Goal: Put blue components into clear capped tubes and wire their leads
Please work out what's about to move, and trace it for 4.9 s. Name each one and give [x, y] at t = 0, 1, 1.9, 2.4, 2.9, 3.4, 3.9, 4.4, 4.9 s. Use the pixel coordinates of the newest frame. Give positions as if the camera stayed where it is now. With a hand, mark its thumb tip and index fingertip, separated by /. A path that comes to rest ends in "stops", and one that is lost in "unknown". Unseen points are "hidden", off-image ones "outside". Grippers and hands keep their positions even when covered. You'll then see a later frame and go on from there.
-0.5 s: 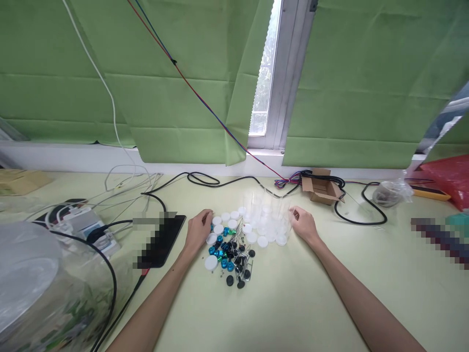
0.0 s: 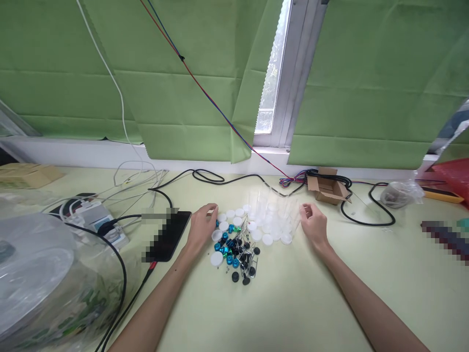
blue metallic component: [218, 223] [218, 223] [218, 225] [214, 222] [219, 215] [224, 225] [224, 226] [227, 222] [230, 224]
left hand: [217, 208]/[220, 209] [238, 236]/[237, 244] [226, 220]/[228, 222] [216, 224]/[219, 221] [224, 214]/[228, 214] [230, 223]/[230, 227] [224, 217]/[227, 222] [232, 222]/[232, 220] [234, 225]/[233, 222]
right hand: [302, 206]/[301, 208] [247, 243]/[243, 246] [248, 241]/[243, 243] [248, 241]/[243, 243] [248, 240]/[243, 243] [246, 240]/[243, 242] [240, 232]/[235, 232] [249, 232]/[240, 234] [252, 238]/[245, 241]

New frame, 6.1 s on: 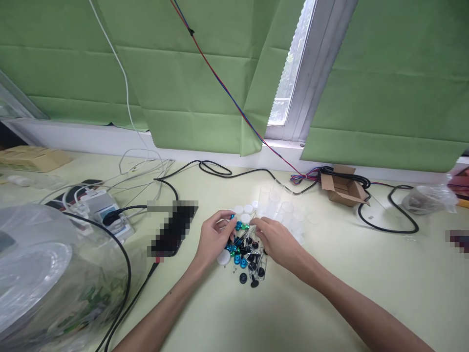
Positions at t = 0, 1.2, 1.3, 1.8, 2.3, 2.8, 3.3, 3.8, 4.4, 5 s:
blue metallic component: [232, 217] [235, 221] [237, 221] [242, 226] [239, 223] [239, 224] [242, 226] [243, 227] [245, 229] [248, 233]
thin metal pin: hidden [246, 214] [249, 208] [248, 209] [251, 222] stops
left hand: [239, 219]/[237, 216] [243, 222]/[241, 219] [245, 223]/[242, 219] [247, 228]/[249, 224] [244, 226]/[247, 222] [244, 227]/[248, 223] [246, 229]/[249, 223] [247, 231]/[251, 224] [248, 234]/[252, 226] [251, 237]/[256, 231]
right hand: [262, 232]/[249, 228] [260, 215]/[256, 215] [262, 213]/[259, 212] [259, 214]/[259, 214] [257, 221]/[255, 220] [256, 222]/[254, 221] [259, 219]/[257, 220] [260, 218]/[256, 216] [260, 218]/[254, 212] [261, 218]/[256, 225]

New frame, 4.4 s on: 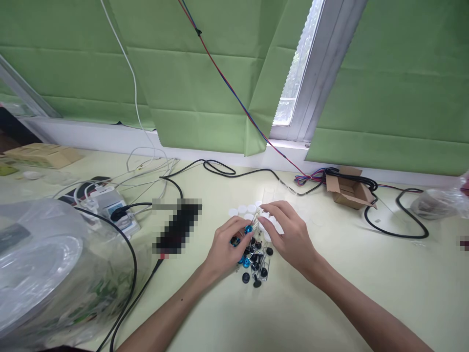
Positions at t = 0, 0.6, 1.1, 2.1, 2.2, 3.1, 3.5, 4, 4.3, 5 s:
blue metallic component: [248, 229] [251, 233] [256, 237] [252, 238] [247, 236] [238, 227] [239, 227] [240, 228] [239, 228] [234, 225]
thin metal pin: [255, 219] [257, 221] [260, 222] [257, 224] [254, 221] [240, 207] [240, 208] [242, 208] [241, 209] [232, 210]
left hand: [252, 233]/[256, 226] [255, 236]/[259, 231] [260, 239]/[263, 231] [257, 230]/[259, 241] [251, 225]/[254, 235] [240, 215]/[244, 223] [241, 216]/[244, 224] [243, 216]/[245, 224] [243, 217]/[245, 224] [236, 213]/[239, 217]
right hand: [264, 218]/[259, 211] [265, 217]/[260, 224] [267, 214]/[263, 222] [266, 215]/[262, 216] [269, 214]/[264, 209] [245, 269]/[243, 273] [250, 265]/[246, 276] [247, 269]/[243, 277] [248, 269]/[242, 277] [255, 225]/[254, 232]

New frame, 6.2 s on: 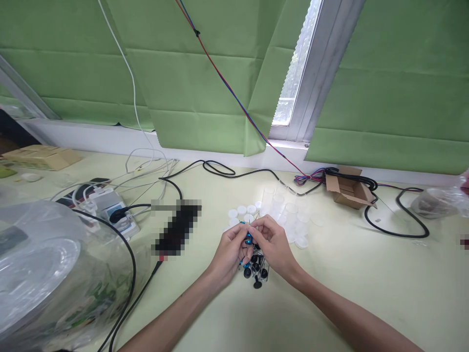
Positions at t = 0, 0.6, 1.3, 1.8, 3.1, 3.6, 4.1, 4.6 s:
right hand: [250, 227]/[250, 232] [252, 224]/[253, 229] [257, 220]/[257, 226] [256, 222]/[256, 227] [250, 228]/[249, 233] stops

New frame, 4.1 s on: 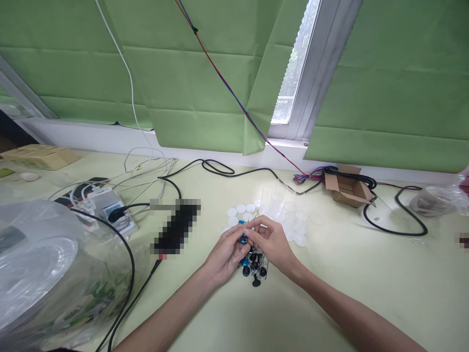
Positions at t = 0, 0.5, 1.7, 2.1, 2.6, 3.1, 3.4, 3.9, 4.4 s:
blue metallic component: [243, 240] [242, 239] [234, 229] [234, 229] [234, 230] [234, 229] [234, 228] [238, 231] [240, 232]
left hand: [251, 225]/[252, 228] [248, 225]/[252, 227] [240, 215]/[239, 226] [240, 215]/[240, 225] [241, 215]/[240, 226] [241, 215]/[240, 226] [240, 214]/[240, 226] [245, 217]/[242, 227] [246, 219]/[244, 230]
right hand: [245, 230]/[247, 231] [246, 227]/[248, 230] [265, 246]/[259, 252] [269, 246]/[259, 251] [269, 245]/[260, 253] [265, 241]/[260, 246] [266, 237]/[260, 245] [266, 227]/[256, 226] [259, 233]/[251, 238]

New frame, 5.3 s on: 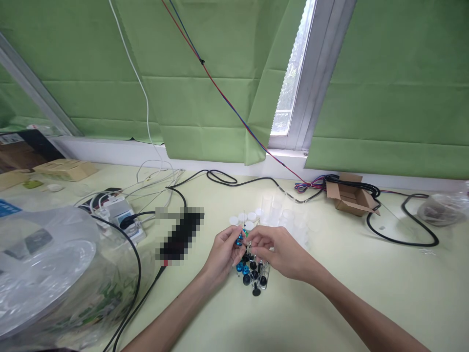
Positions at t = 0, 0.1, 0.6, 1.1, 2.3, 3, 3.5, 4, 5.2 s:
thin metal pin: hidden hidden hidden [239, 225] [242, 221] [240, 217] stops
right hand: [253, 250]/[246, 249] [252, 248]/[248, 245] [250, 244]/[251, 242] [250, 244]/[249, 242] [245, 251]/[236, 264] [241, 253]/[232, 260] [241, 254]/[233, 260] [244, 246]/[237, 248] [243, 243]/[239, 244]

